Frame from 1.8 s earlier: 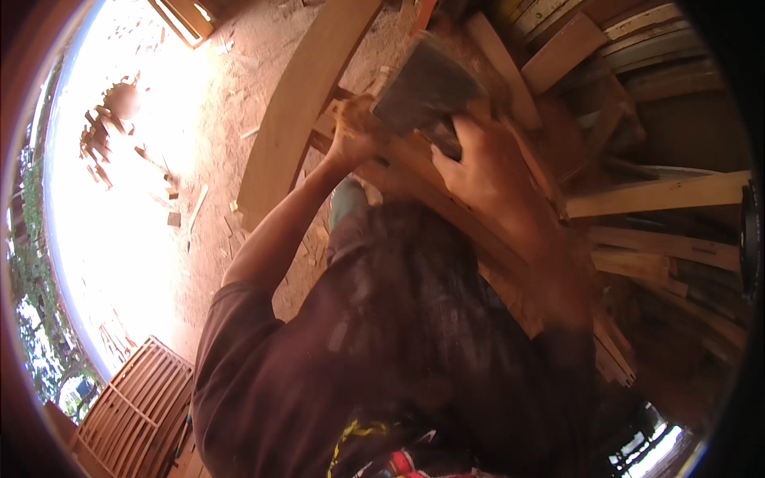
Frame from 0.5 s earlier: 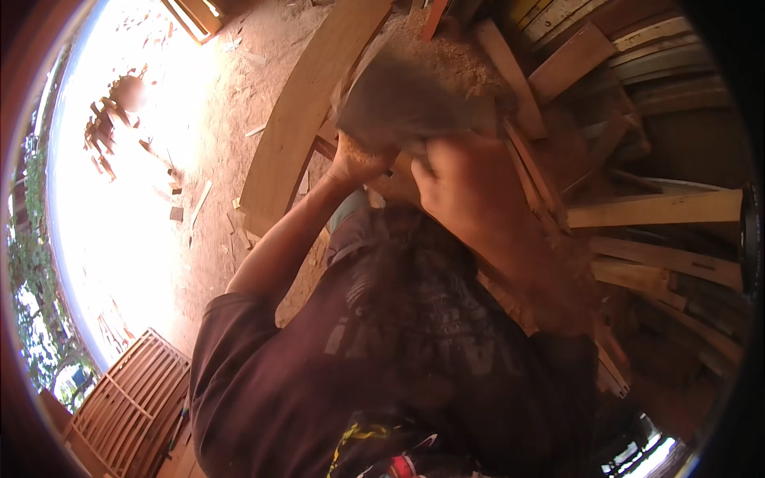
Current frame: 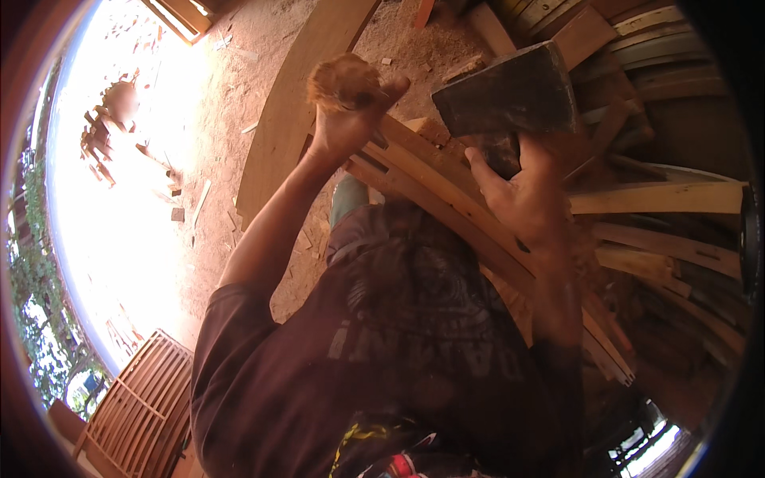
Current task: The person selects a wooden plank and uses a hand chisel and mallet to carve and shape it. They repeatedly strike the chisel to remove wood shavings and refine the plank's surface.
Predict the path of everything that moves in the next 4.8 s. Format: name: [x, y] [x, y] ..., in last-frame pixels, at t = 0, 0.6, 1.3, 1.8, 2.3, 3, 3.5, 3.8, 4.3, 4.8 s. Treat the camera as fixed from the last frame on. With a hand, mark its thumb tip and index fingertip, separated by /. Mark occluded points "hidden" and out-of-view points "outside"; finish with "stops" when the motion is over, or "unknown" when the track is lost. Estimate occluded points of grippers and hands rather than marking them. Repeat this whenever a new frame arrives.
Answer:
hatchet-style mallet with dark metal head: [504, 98] [399, 70] [486, 62] [370, 102] [463, 65] [375, 71] [453, 56] [447, 59] [446, 39] [365, 38]
chisel with frayed mushroomed handle: [345, 86] [347, 121] [333, 73] [327, 72] [321, 72] [315, 96] [316, 55] [323, 52] [333, 55] [311, 89]
left hand: [402, 85]/[378, 102] [400, 111]/[401, 97] [387, 79]/[359, 98] [369, 122]/[367, 104] [377, 71]/[351, 88] [355, 97]/[350, 90] [366, 55]/[344, 70] [376, 52]/[356, 57] [377, 64]/[365, 54] [372, 77]/[366, 54]
right hand: [473, 154]/[484, 128] [427, 139]/[440, 118] [456, 136]/[465, 106] [403, 154]/[407, 129] [444, 125]/[454, 97] [398, 129]/[404, 108] [431, 115]/[440, 96] [428, 121]/[437, 102] [424, 104]/[433, 81] [392, 99]/[403, 76]

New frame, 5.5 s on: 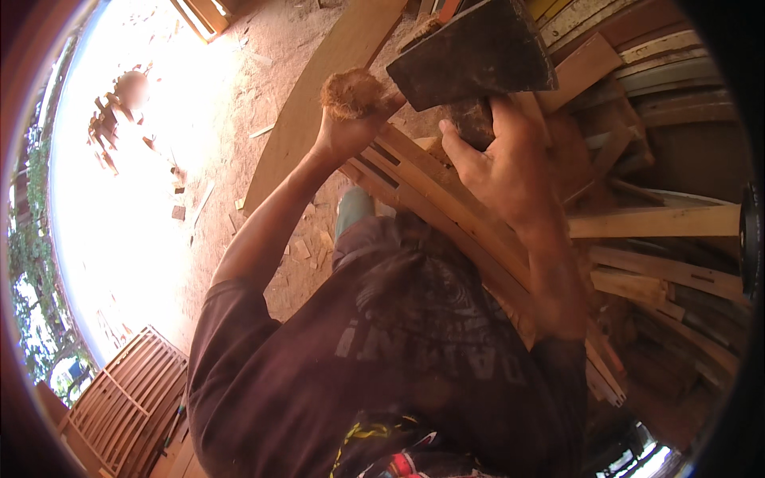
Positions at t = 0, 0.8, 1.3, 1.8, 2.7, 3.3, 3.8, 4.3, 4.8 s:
hatchet-style mallet with dark metal head: [471, 62] [358, 87] [376, 105] [392, 112] [502, 151] [466, 79] [494, 74] [432, 179] [481, 240]
chisel with frayed mushroomed handle: [353, 94] hidden hidden hidden [275, 74] [331, 103] [364, 124] [318, 110] [463, 163]
left hand: [404, 95]/[377, 105] [381, 118]/[386, 105] [383, 122]/[380, 109] [411, 129]/[402, 121] [333, 60]/[320, 84] [379, 92]/[371, 88] [404, 127]/[393, 124] [349, 104]/[343, 115] [465, 190]/[480, 166]
right hand: [446, 118]/[457, 97] [389, 144]/[398, 123] [414, 158]/[416, 133] [417, 153]/[425, 129] [475, 200]/[482, 178] [422, 148]/[430, 125] [462, 140]/[477, 110] [433, 228]/[442, 201] [489, 261]/[508, 238]

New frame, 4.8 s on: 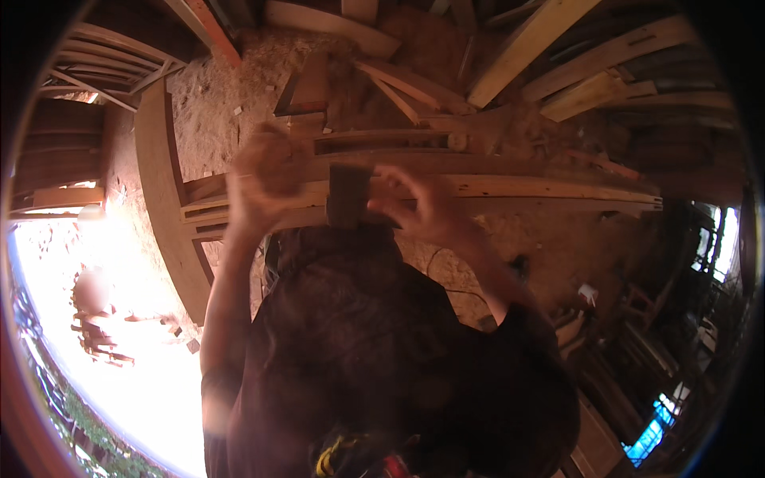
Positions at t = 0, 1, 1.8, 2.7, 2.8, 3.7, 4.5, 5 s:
chisel with frayed mushroomed handle: [270, 158] [417, 139] hidden hidden hidden hidden hidden hidden
long chisel with smooth wooden handle: hidden hidden hidden [345, 146] [299, 178] [223, 195] [202, 218] [272, 208]
left hand: [296, 174]/[286, 144] [289, 186]/[274, 166] [279, 184]/[273, 173] [420, 184]/[418, 125] [373, 185]/[362, 136] [273, 198]/[252, 166] [262, 222]/[238, 194] [308, 208]/[285, 193]
right hand: [373, 210]/[379, 170] [408, 150]/[414, 131] [444, 147]/[455, 132] [615, 203]/[608, 142] [538, 186]/[525, 120] [143, 202]/[151, 166] [132, 202]/[122, 185] [275, 202]/[247, 192]

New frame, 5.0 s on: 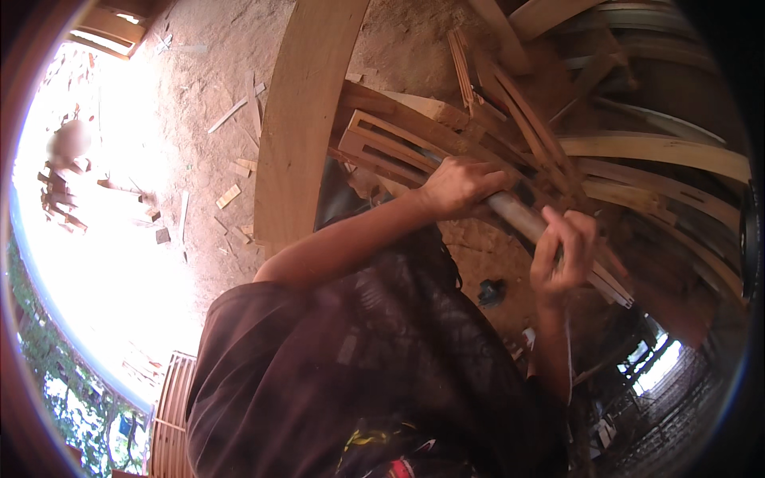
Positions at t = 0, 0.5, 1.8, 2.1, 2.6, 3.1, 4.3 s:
long chisel with smooth wooden handle: [498, 201] [471, 188] [509, 202] [498, 201] [480, 189] [494, 201] [465, 179]
left hand: [500, 208]/[495, 187] [492, 198]/[487, 174] [503, 210]/[514, 181] [490, 215]/[499, 188] [480, 214]/[475, 184] [488, 211]/[482, 187] [374, 151]/[390, 127]
right hand: [546, 221]/[544, 204] [505, 207]/[491, 195] [537, 243]/[547, 202] [502, 225]/[516, 202] [490, 212]/[502, 189] [506, 218]/[512, 189] [470, 193]/[487, 180]

